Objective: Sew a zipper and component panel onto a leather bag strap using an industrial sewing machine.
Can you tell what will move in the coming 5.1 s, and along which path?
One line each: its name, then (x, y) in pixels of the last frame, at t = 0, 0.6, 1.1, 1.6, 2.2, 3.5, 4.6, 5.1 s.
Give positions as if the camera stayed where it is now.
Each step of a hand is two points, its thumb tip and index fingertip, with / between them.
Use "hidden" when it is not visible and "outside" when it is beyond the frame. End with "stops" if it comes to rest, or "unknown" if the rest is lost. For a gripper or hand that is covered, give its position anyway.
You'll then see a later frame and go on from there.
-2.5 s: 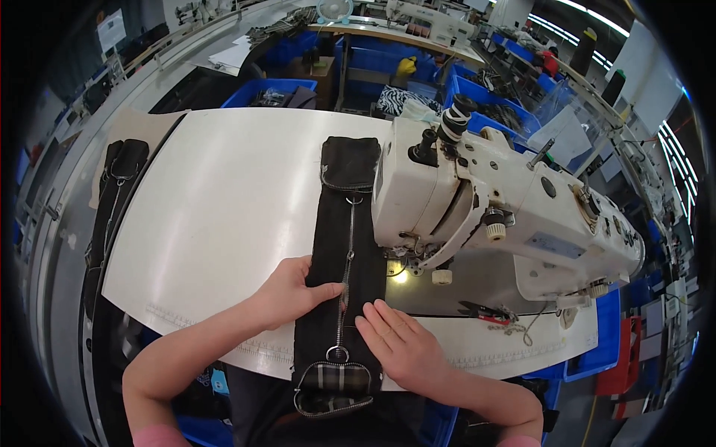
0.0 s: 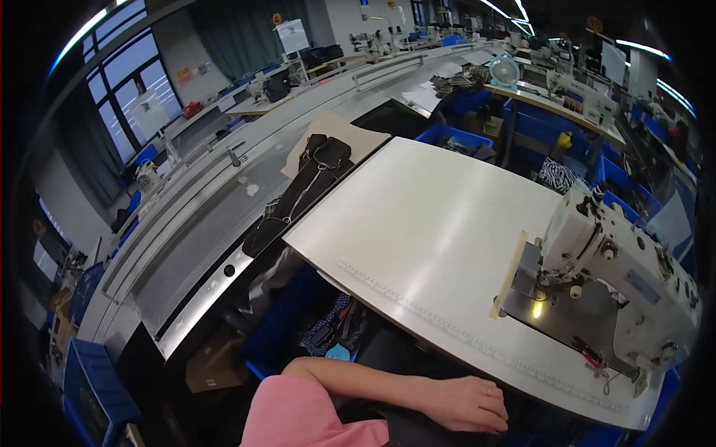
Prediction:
black zippered strap with end pouches: (302, 194) (302, 196) (328, 176) (459, 326) (485, 347) (503, 291) (516, 283) (517, 283)
left hand: (489, 426)/(500, 421) (297, 223)/(284, 214) (326, 155)/(335, 154) (492, 376)/(506, 373) (499, 406)/(515, 376) (510, 310)/(522, 292) (449, 407)/(482, 388) (443, 389)/(468, 389)

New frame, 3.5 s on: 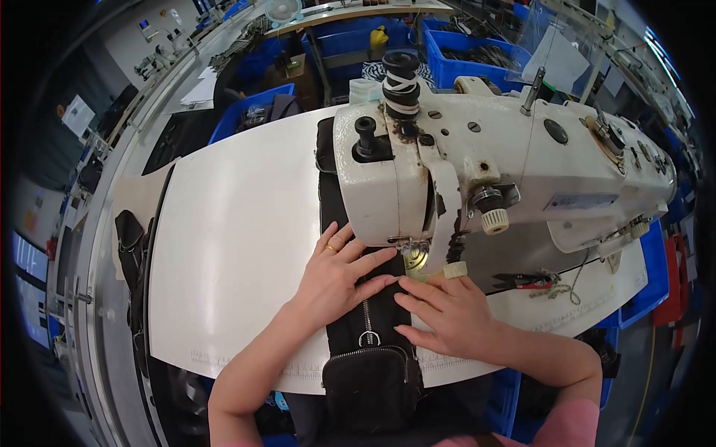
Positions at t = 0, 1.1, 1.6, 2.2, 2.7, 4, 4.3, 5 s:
black zippered strap with end pouches: (360, 279) (376, 276) (379, 279) (375, 277) (386, 284) (380, 283) (375, 289) (350, 253)
left hand: (390, 284)/(392, 255) (390, 421)/(407, 396) (372, 406)/(396, 396) (371, 407)/(385, 404) (379, 413)/(393, 406) (374, 408)/(396, 393) (381, 405)/(390, 385) (398, 323)/(398, 307)
right hand: (406, 330)/(408, 298) (414, 415)/(406, 399) (396, 411)/(393, 404) (396, 401)/(388, 409) (385, 408)/(409, 409) (405, 398)/(392, 410) (417, 400)/(408, 388) (423, 396)/(409, 379)

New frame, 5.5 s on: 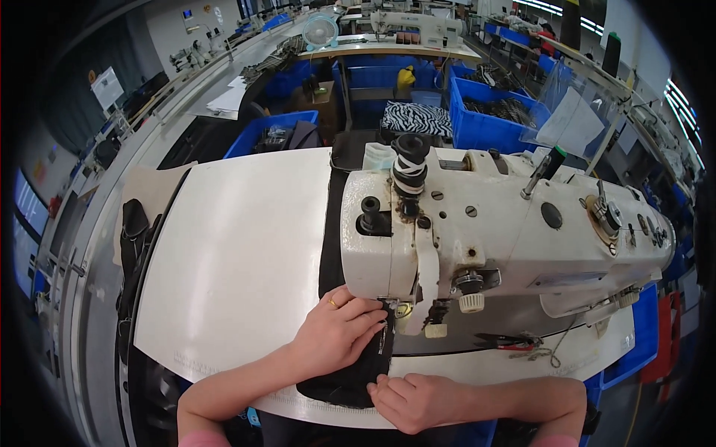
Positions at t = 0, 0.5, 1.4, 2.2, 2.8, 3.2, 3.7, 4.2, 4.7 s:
black zippered strap with end pouches: (335, 229) (350, 345) (349, 359) (359, 340) (366, 326) (311, 280) (327, 204) (327, 209) (320, 219)
left hand: (377, 331)/(382, 317) (371, 349)/(384, 328) (370, 320)/(366, 314) (366, 325)/(375, 315) (362, 326)/(366, 316) (368, 323)/(375, 312) (374, 306)/(379, 296) (378, 302)/(378, 291) (379, 304)/(374, 297)
right hand: (388, 397)/(380, 388) (393, 401)/(386, 386) (395, 364)/(397, 353) (401, 352)/(405, 349) (398, 358)/(401, 353) (396, 355)/(383, 335) (401, 342)/(388, 320) (397, 333)/(386, 313) (397, 332)/(390, 316)

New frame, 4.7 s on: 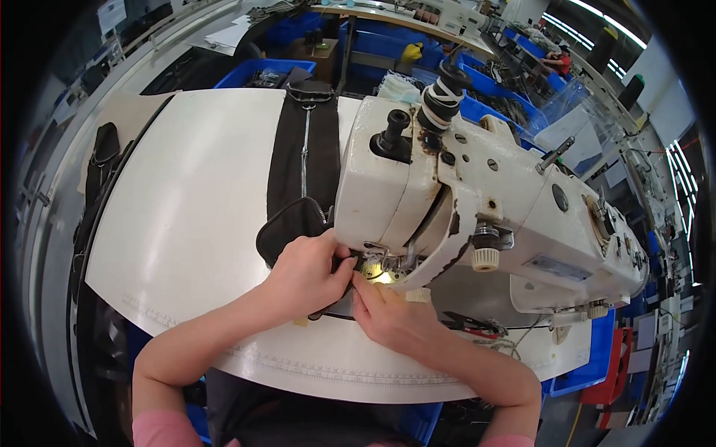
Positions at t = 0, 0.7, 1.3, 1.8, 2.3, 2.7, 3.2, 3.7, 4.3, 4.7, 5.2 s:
black zippered strap with end pouches: (304, 162) (234, 199) (233, 238) (230, 235) (224, 249) (224, 248) (224, 250) (233, 251) (216, 241) (222, 221) (221, 219)
left hand: (350, 263)/(345, 255) (254, 221)/(236, 196) (326, 286)/(334, 262) (319, 303)/(345, 285) (334, 308)/(350, 264) (330, 310)/(363, 296) (322, 305)/(347, 293) (322, 312)/(347, 302) (330, 308)/(354, 298) (336, 279)/(345, 274) (343, 266)/(347, 256)
right hand: (363, 296)/(358, 278) (360, 312)/(352, 291) (360, 312)/(360, 302) (361, 318)/(346, 300) (359, 313)/(353, 322) (353, 309)/(343, 322) (366, 333)/(362, 322) (371, 319)/(365, 295) (375, 322)/(363, 299) (372, 301)/(369, 286) (374, 293)/(379, 285)

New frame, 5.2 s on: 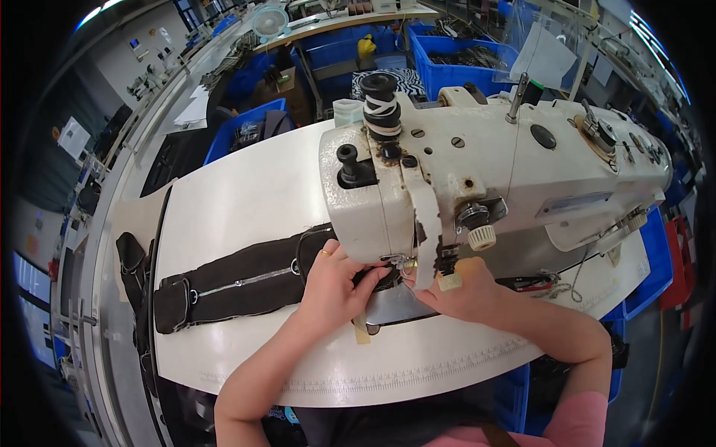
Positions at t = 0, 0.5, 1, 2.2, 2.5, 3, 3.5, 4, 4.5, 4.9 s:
black zippered strap with end pouches: (257, 279) (257, 280) (260, 277) (262, 279) (260, 281) (256, 283) (253, 291) (253, 285) (258, 282) (267, 318)
left hand: (382, 276)/(382, 266) (378, 290)/(387, 273) (365, 294)/(379, 281) (366, 295)/(368, 288) (366, 303)/(379, 288) (362, 294)/(377, 280) (353, 284)/(361, 277) (362, 290)/(368, 281) (380, 285)/(387, 272) (389, 275)/(387, 269)
right hand: (421, 289)/(422, 280) (408, 277)/(407, 273) (401, 290)/(400, 282) (403, 318)/(391, 291) (403, 319)/(396, 294) (409, 312)/(395, 290) (405, 323)/(401, 307) (408, 320)/(400, 299) (418, 308)/(398, 287) (422, 302)/(402, 289)

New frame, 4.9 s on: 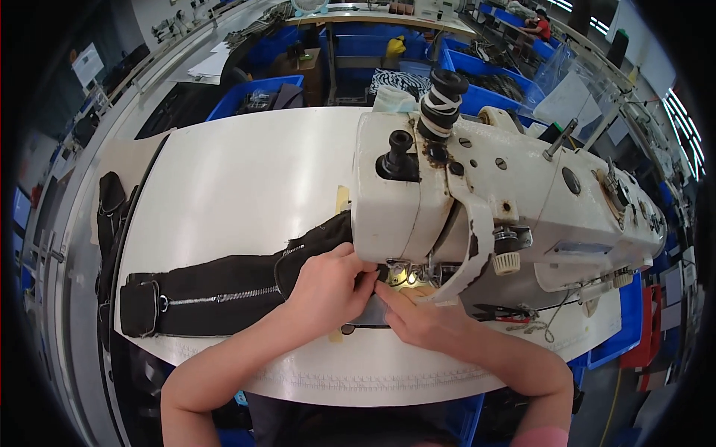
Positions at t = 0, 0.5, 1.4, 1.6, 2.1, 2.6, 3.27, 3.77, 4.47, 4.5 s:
black zippered strap with end pouches: (237, 295) (298, 364) (310, 371) (352, 385) (328, 391) (313, 399) (332, 409) (346, 409) (336, 395) (335, 395)
left hand: (373, 277)/(372, 271) (373, 268)/(367, 273) (357, 306)/(377, 269) (359, 306)/(386, 269) (341, 302)/(377, 275) (331, 293)/(364, 273) (335, 314)/(377, 284) (343, 309)/(379, 279) (359, 309)/(375, 298) (359, 309)/(375, 298)
right hand: (399, 311)/(383, 293) (397, 302)/(382, 283) (332, 419)/(320, 406) (384, 435)/(404, 417) (332, 415)/(331, 410) (319, 443)/(354, 438) outside (364, 446)/(389, 444) (355, 445)/(372, 442) (354, 445)/(376, 444)

